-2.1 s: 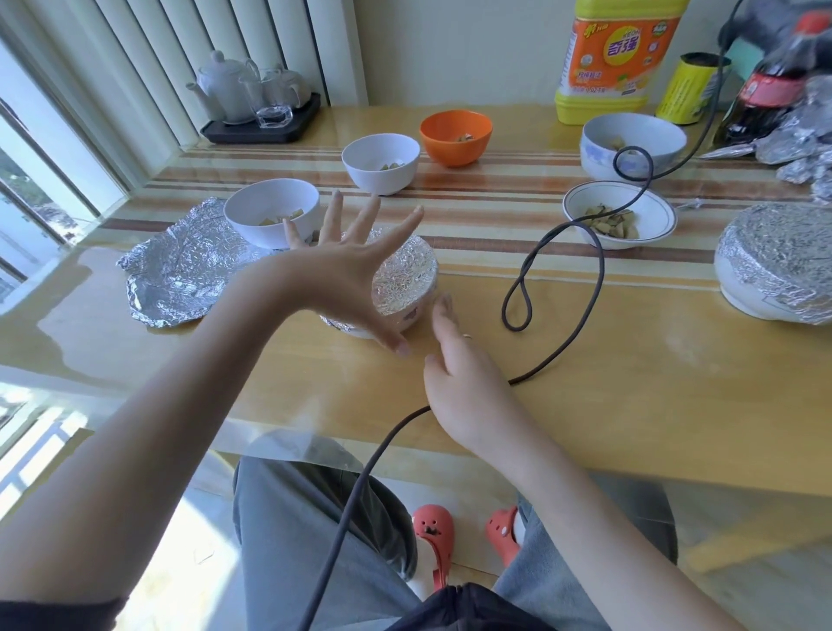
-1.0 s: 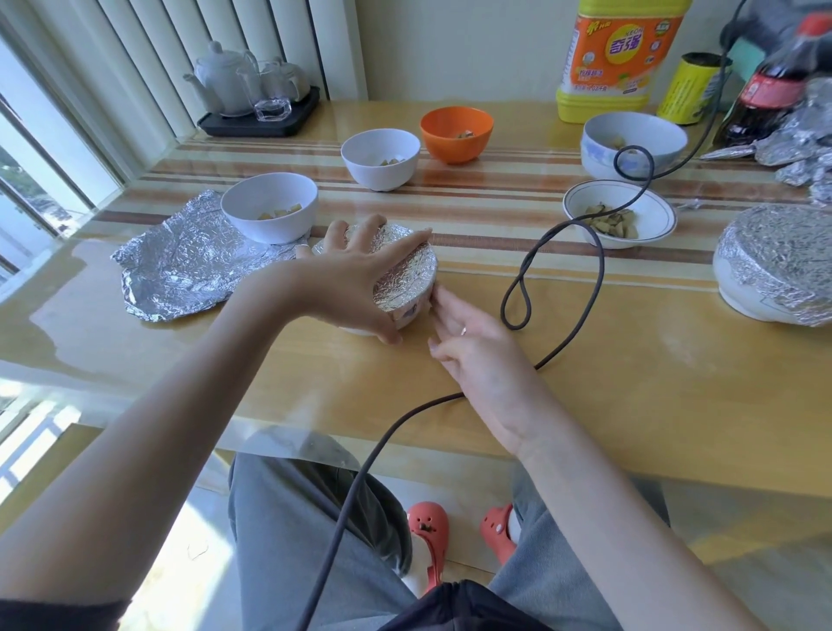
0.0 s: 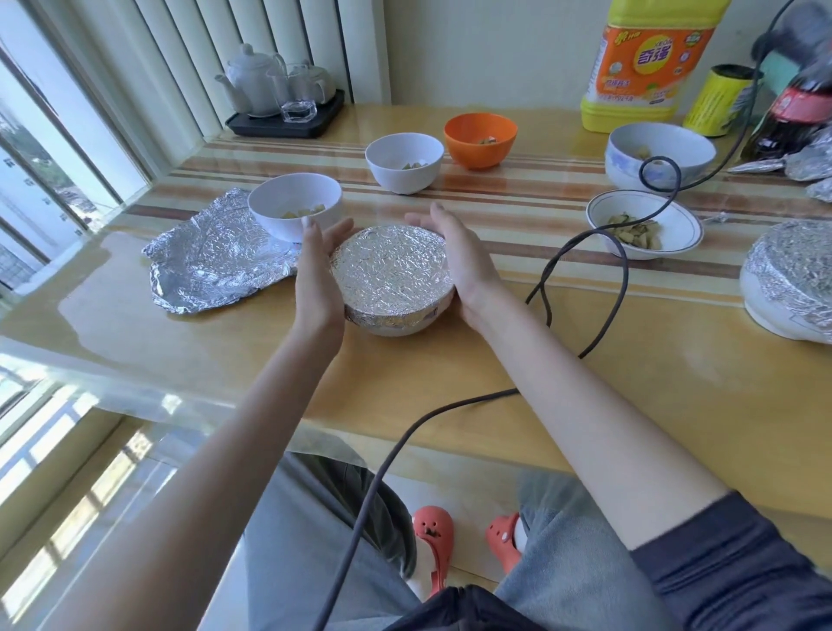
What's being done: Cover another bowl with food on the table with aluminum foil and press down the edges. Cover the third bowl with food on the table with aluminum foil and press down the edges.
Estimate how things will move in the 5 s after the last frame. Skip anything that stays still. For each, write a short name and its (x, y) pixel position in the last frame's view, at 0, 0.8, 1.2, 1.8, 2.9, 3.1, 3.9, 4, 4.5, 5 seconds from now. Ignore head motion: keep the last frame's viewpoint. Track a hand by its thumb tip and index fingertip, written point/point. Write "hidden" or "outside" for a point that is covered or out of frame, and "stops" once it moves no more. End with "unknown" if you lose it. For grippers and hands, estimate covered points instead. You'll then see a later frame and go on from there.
foil-covered bowl: (391, 278) (393, 280) (476, 201) (503, 182) stops
large blue-patterned bowl: (659, 156) (659, 156) (659, 156) (659, 156) (659, 156) (659, 156) (653, 157) (648, 148) (486, 110) (382, 268)
left hand: (311, 221)/(359, 228) (298, 260)/(370, 251) (391, 168)/(457, 173) (423, 157)/(466, 171) (436, 235)/(440, 215) (479, 209)/(484, 195) (624, 148)/(614, 166) (616, 144)/(612, 156) (435, 84)/(407, 51) (328, 272)/(342, 257)
right hand: (422, 204)/(401, 220) (476, 232)/(420, 251) (557, 152)/(496, 175) (577, 156)/(535, 165) (464, 219)/(453, 206) (497, 196)/(482, 175) (701, 167)/(692, 168) (700, 151)/(690, 152) (533, 56)/(537, 126) (417, 211)/(434, 262)

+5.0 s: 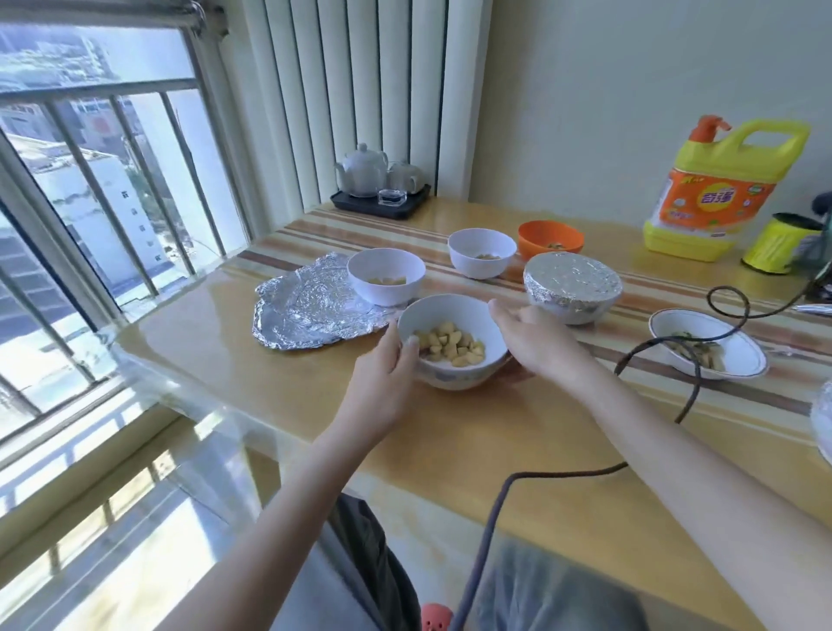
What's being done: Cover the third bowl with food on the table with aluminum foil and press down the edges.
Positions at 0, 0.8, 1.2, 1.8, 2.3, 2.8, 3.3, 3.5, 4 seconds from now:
large blue-patterned bowl: (454, 341) (455, 340) (455, 340) (455, 340) (455, 340) (437, 374) (447, 377) (452, 378) (467, 381)
small white bowl with food: (386, 276) (399, 221) (376, 229) (388, 268) stops
aluminum foil sheet: (316, 304) (335, 294) (335, 286) (287, 243) (390, 223) (472, 332) (484, 360) (479, 358) (490, 289)
left hand: (410, 336)/(422, 325) (319, 332)/(338, 314) (280, 305)/(281, 302) (248, 275)/(245, 280) (324, 267)/(328, 268) (426, 339)/(424, 300) (431, 341)/(447, 333) (405, 321)/(434, 324) (402, 253)/(426, 254)
right hand: (495, 297)/(500, 344) (387, 227)/(420, 181) (371, 230)/(410, 197) (360, 242)/(385, 183) (434, 201)/(435, 196) (527, 372)/(488, 361) (560, 394)/(474, 381) (559, 401)/(467, 380) (563, 243)/(553, 268)

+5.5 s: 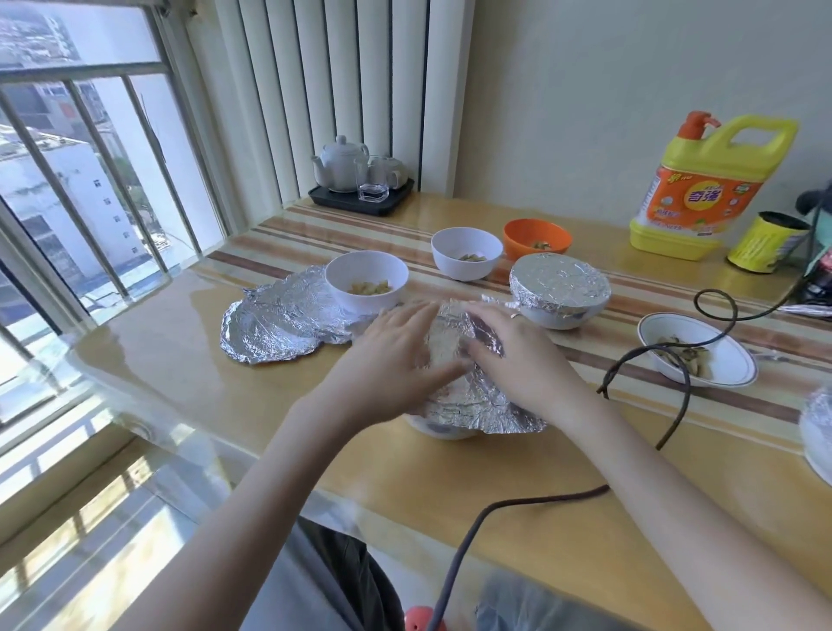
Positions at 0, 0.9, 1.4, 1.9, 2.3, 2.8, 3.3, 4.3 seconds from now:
large blue-patterned bowl: (445, 410) (455, 406) (459, 398) (458, 397) (450, 412) (451, 413) (452, 414) (450, 398)
left hand: (468, 359)/(439, 294) (465, 434)/(443, 306) (470, 440)/(436, 300) (464, 445)/(423, 295) (430, 311)/(408, 278) (443, 345)/(433, 313) (445, 349)/(429, 314) (448, 441)/(426, 332)
right hand: (462, 334)/(460, 300) (460, 356)/(464, 312) (466, 366)/(468, 305) (467, 396)/(472, 309) (469, 302)/(465, 275) (445, 327)/(443, 321) (443, 326)/(446, 334) (501, 317)/(476, 321)

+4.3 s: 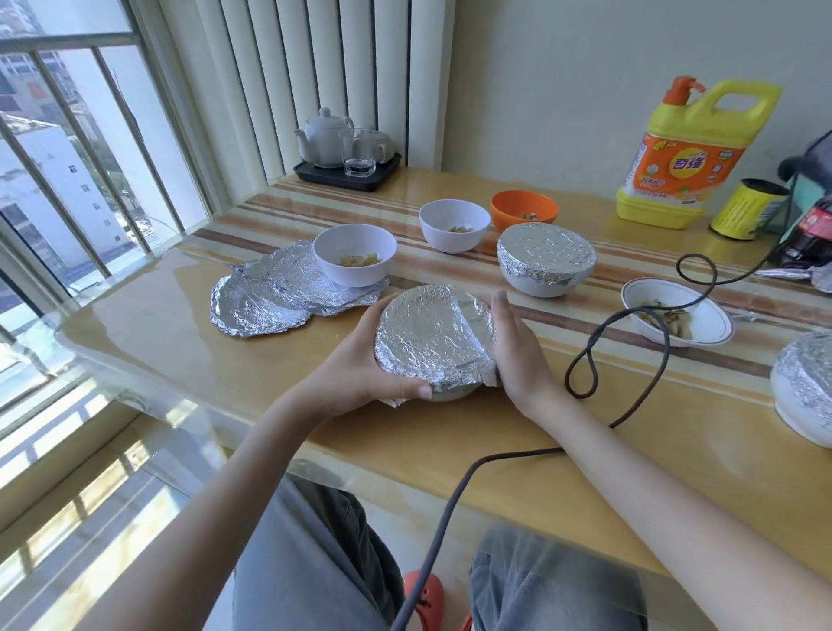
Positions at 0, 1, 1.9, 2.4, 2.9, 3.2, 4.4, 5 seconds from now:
large blue-patterned bowl: (438, 359) (445, 366) (451, 366) (463, 351) stops
aluminum foil sheet: (437, 337) (447, 347) (452, 345) (464, 331) stops
left hand: (438, 400)/(415, 299) (420, 316)/(366, 270) (391, 258)/(423, 274) (396, 291)/(420, 287) (383, 253)/(419, 260) (430, 259)/(452, 274) (450, 264)/(452, 290) (401, 270)/(433, 288)
right hand: (487, 280)/(464, 289) (505, 290)/(485, 325) (539, 298)/(513, 298) (500, 257)/(489, 276) (529, 270)/(501, 281) (513, 286)/(509, 316) (494, 250)/(476, 280) (503, 266)/(480, 280)

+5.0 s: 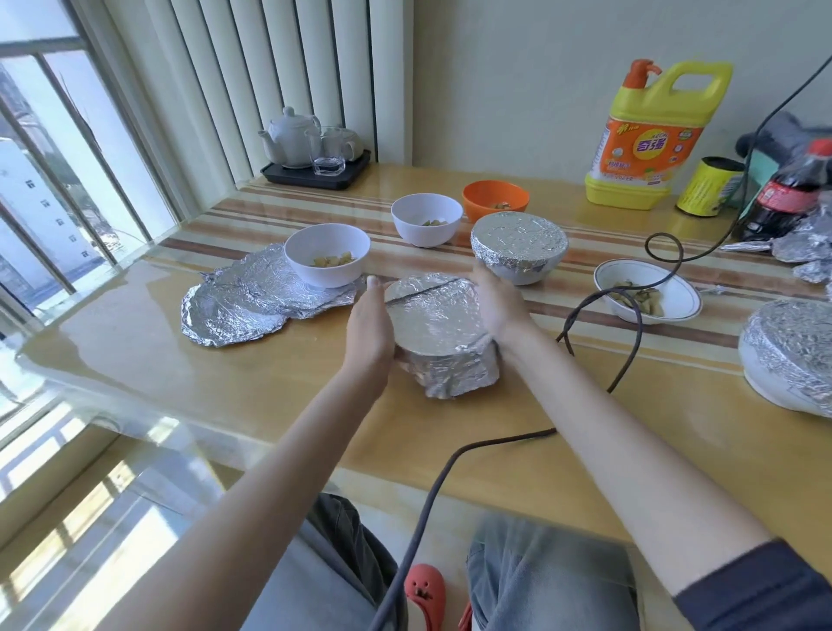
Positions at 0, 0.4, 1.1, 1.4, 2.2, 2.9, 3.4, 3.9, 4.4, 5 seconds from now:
large blue-patterned bowl: (439, 342) (445, 343) (459, 346) (455, 347) (451, 346) (455, 351) (448, 354) (443, 351) (442, 350) (426, 329)
aluminum foil sheet: (438, 323) (445, 324) (459, 328) (455, 329) (450, 328) (453, 334) (448, 337) (442, 334) (443, 334) (425, 312)
left hand: (375, 268)/(410, 284) (369, 258)/(382, 248) (413, 275)/(429, 292) (421, 265)/(434, 267) (407, 262)/(432, 271) (391, 288)/(422, 298) (424, 263)/(448, 284) (414, 259)/(453, 286) (400, 263)/(439, 295) (381, 250)/(403, 250)
right hand: (477, 257)/(455, 272) (514, 261)/(498, 262) (491, 285)/(483, 305) (482, 271)/(466, 285) (512, 282)/(491, 315) (477, 280)/(472, 300) (503, 294)/(497, 331) (511, 306)/(489, 312) (504, 278)/(471, 297) (504, 258)/(481, 258)

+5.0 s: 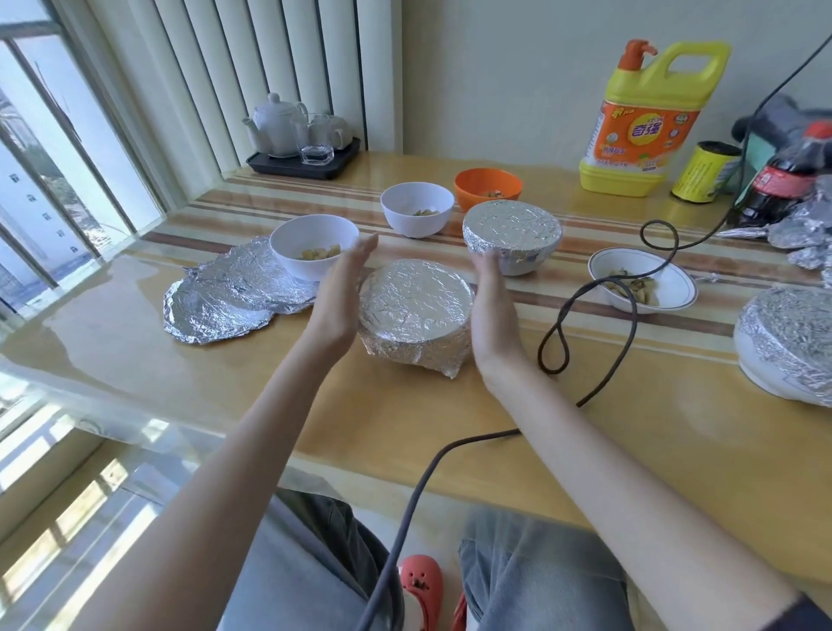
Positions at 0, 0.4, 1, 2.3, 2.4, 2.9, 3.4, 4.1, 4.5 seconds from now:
left hand: (368, 241)/(391, 241) (369, 230)/(406, 261) (381, 238)/(416, 274) (371, 241)/(412, 274) (368, 240)/(411, 277) (358, 247)/(403, 279) (359, 252)/(411, 277) (364, 237)/(402, 262) (411, 278)/(391, 226)
right hand: (496, 249)/(472, 249) (481, 253)/(450, 266) (453, 266)/(456, 281) (472, 242)/(444, 273) (475, 233)/(448, 264) (482, 247)/(461, 259) (504, 259)/(468, 257) (495, 264)/(456, 267) (499, 308)/(491, 278)

